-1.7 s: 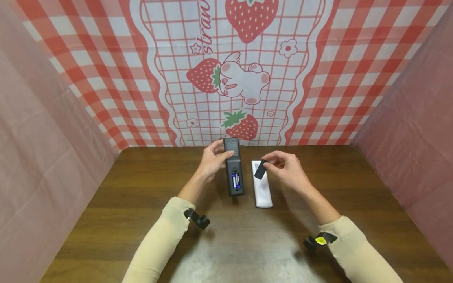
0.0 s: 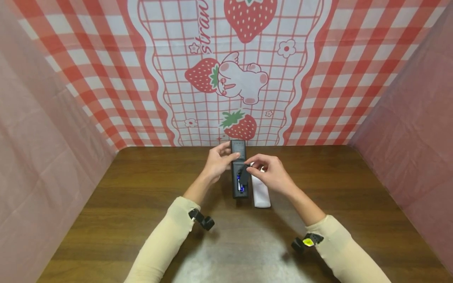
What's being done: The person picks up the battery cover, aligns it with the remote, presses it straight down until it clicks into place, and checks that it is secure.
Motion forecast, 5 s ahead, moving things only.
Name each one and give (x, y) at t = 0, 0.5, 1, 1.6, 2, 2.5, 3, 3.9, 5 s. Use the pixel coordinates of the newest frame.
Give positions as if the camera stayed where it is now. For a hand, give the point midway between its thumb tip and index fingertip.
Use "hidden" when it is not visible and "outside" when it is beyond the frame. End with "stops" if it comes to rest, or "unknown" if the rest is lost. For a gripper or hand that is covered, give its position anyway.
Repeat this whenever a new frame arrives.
right hand: (250, 167) (248, 168) (246, 171) (243, 174) (243, 174) (243, 174) (243, 174) (248, 168) (249, 160)

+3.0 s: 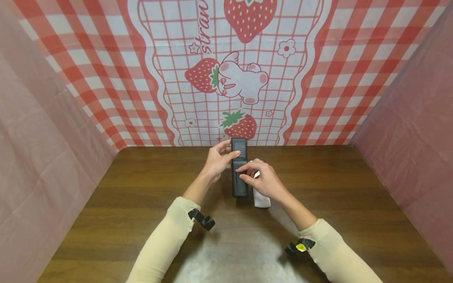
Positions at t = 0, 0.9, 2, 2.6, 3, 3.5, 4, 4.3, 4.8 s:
right hand: (243, 174) (249, 167) (249, 160) (248, 161) (249, 161) (249, 162) (248, 163) stops

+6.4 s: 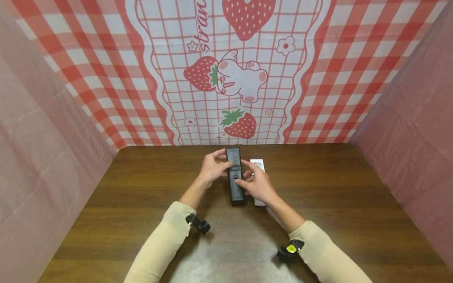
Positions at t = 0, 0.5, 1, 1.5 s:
left hand: (234, 156) (233, 161) (231, 164) (231, 168)

